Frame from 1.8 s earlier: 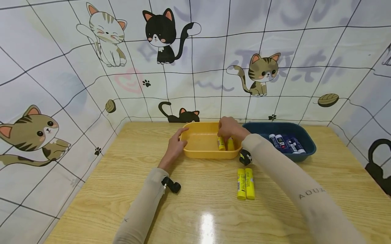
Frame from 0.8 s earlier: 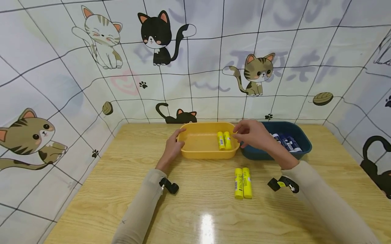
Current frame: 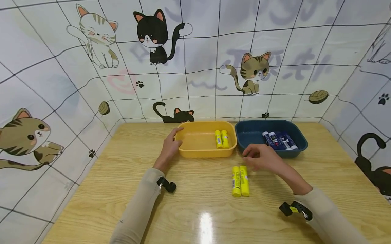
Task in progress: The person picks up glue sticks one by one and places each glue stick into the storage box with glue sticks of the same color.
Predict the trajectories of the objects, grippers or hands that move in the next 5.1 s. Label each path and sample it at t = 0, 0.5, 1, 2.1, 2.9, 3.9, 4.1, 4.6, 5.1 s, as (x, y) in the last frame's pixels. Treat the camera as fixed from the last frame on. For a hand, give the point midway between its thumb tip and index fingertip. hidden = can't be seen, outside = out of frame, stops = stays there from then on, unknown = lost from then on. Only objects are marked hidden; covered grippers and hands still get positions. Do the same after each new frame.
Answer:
yellow glue stick: (244, 181) (244, 181) (245, 181) (248, 181) (251, 182) (251, 175) (250, 174) (251, 167) (250, 164)
right hand: (246, 158) (244, 166) (242, 170) (248, 172) (247, 175) (248, 169) (248, 168) (248, 161) (248, 157)

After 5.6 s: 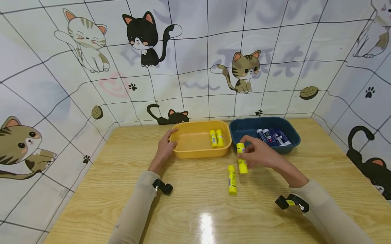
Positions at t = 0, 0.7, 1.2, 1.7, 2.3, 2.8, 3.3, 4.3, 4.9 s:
yellow glue stick: (242, 158) (235, 148) (229, 143) (225, 138) (222, 132) (217, 131) (213, 128) (207, 136) (206, 137)
right hand: (240, 151) (234, 142) (229, 136) (224, 131) (222, 126) (216, 124) (212, 121) (206, 129) (206, 130)

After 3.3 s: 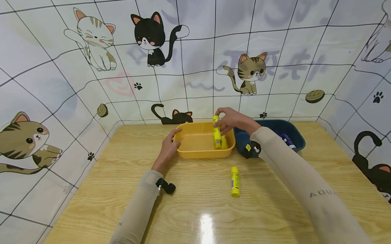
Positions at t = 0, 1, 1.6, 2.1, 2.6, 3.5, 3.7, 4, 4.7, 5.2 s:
yellow glue stick: (217, 129) (211, 137) stops
right hand: (217, 122) (210, 130) (210, 131) (210, 132) (209, 134) (211, 135) (215, 138) (221, 145) (231, 166) (231, 172)

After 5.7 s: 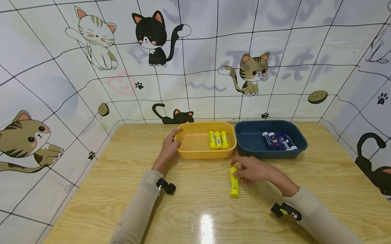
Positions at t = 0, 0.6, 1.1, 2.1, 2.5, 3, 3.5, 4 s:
yellow glue stick: (234, 182) (236, 181) (234, 177) (232, 167) (230, 165) (227, 156) (222, 142) (211, 135)
right hand: (234, 172) (233, 173) (231, 169) (231, 160) (229, 157) (227, 148) (222, 134) (210, 128)

